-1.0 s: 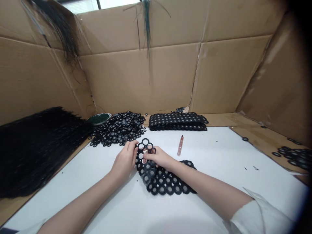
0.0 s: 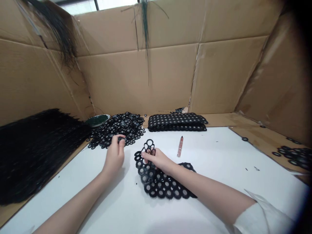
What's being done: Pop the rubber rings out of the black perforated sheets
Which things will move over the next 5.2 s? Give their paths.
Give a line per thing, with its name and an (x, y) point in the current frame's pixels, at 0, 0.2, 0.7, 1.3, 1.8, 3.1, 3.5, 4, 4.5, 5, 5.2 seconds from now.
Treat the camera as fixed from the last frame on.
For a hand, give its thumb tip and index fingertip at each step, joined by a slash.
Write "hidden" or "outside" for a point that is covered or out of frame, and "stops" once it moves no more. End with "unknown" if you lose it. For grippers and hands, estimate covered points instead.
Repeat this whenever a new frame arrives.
black perforated rubber sheet: (160, 181) (160, 181) (161, 182) (161, 181) (159, 181) (159, 181) (157, 177) (155, 173) (158, 179) (165, 175) (166, 174)
small bunch of black rubber rings: hidden (131, 148) (137, 151) (138, 153) (111, 139) (138, 154) (138, 154) (131, 150) (94, 136) hidden hidden
right hand: (142, 154)/(145, 160) (142, 152)/(144, 157) (142, 153)/(143, 153) (143, 152)/(145, 153) (142, 161)/(146, 153) (142, 156)/(145, 155) (142, 155)/(144, 153) (142, 151)/(144, 152) (144, 150)/(147, 151) (152, 144)/(154, 146) (155, 141)/(157, 144)

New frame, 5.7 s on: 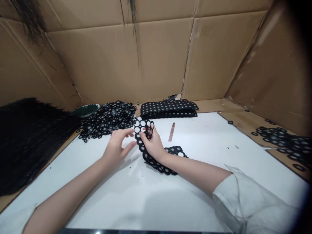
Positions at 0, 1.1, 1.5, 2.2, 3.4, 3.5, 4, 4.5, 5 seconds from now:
black perforated rubber sheet: (154, 159) (152, 164) (148, 162) (148, 152) (152, 168) (153, 168) (154, 169) (153, 166) (154, 168)
left hand: (133, 140)/(133, 131) (105, 127)/(111, 128) (93, 129)/(93, 128) (124, 133)/(124, 124) (126, 130)/(130, 129) (134, 135)/(137, 133) (138, 138)/(141, 137) (115, 125)/(120, 123) (136, 136)/(138, 136)
right hand: (142, 133)/(143, 129) (137, 144)/(137, 136) (137, 138)/(141, 139) (135, 139)/(137, 140) (141, 138)/(138, 139) (141, 137)/(138, 139) (136, 143)/(140, 143) (141, 141)/(140, 142) (142, 139)/(139, 139)

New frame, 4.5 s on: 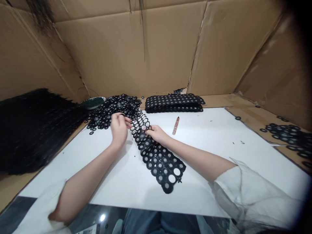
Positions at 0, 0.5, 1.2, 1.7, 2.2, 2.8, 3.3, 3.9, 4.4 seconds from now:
left hand: (121, 116)/(125, 115) (140, 127)/(142, 128) (113, 117)/(118, 119) (140, 128)/(142, 127) (106, 116)/(108, 116) (110, 122)/(105, 117) (140, 129)/(138, 129) (123, 119)/(128, 120) (96, 120)/(97, 118)
right hand: (146, 132)/(144, 133) (147, 130)/(143, 130) (149, 132)/(144, 129) (148, 130)/(146, 127) (147, 130)/(145, 128) (144, 130)/(147, 131) (147, 133)/(143, 130) (148, 133)/(145, 131) (140, 134)/(143, 133)

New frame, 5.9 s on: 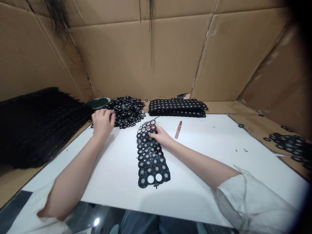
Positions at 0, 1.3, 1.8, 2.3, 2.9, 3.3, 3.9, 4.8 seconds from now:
black perforated rubber sheet: (152, 156) (150, 154) (151, 150) (153, 153) (152, 154) (151, 151) (151, 152) (144, 147)
left hand: (114, 117)/(115, 115) (143, 134)/(147, 134) (108, 124)/(108, 123) (145, 132)/(147, 126) (143, 131)/(146, 131) (143, 126)/(142, 125) (145, 130)/(147, 130) (137, 121)/(136, 120)
right hand: (149, 135)/(148, 129) (148, 128)/(149, 135) (154, 122)/(151, 131) (151, 125)/(145, 130) (147, 129)/(147, 137) (146, 126)/(150, 134) (149, 126)/(149, 135) (145, 128)/(147, 133)

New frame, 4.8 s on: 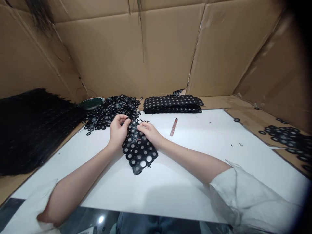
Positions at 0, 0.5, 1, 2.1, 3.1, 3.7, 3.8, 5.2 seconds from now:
black perforated rubber sheet: (138, 146) (141, 150) (141, 147) (140, 156) (140, 152) (141, 146) stops
small bunch of black rubber rings: hidden hidden (112, 116) hidden hidden (120, 124) hidden hidden
left hand: (130, 120)/(129, 119) (138, 133)/(143, 133) (118, 117)/(119, 114) (138, 137)/(139, 131) (138, 136)/(141, 136) (122, 125)/(121, 125) (130, 125)/(128, 126) (131, 127)/(129, 124)
right hand: (139, 127)/(141, 132) (141, 127)/(143, 133) (147, 128)/(148, 131) (141, 128)/(139, 131) (141, 131)/(143, 135) (148, 125)/(149, 129) (147, 124)/(148, 129) (146, 125)/(147, 127)

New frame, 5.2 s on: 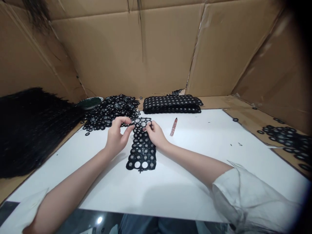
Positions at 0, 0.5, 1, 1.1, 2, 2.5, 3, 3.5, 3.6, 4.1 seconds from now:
black perforated rubber sheet: (142, 145) (143, 148) (143, 149) (143, 149) (149, 145) (153, 141) (149, 143) stops
left hand: (132, 127)/(130, 125) (137, 130)/(139, 126) (137, 133)/(141, 130) (138, 134)/(141, 133) (143, 139)/(146, 132) (144, 142)/(143, 142) (141, 135)/(140, 131) (140, 133)/(140, 125) (140, 133)/(141, 127) (143, 137)/(142, 133)
right hand: (146, 126)/(147, 128) (140, 129)/(141, 130) (142, 126)/(143, 133) (143, 126)/(144, 133) (147, 122)/(146, 130) (158, 118)/(155, 126) (144, 124)/(149, 125) (144, 124)/(142, 123) (145, 124)/(143, 123) (146, 124)/(146, 126)

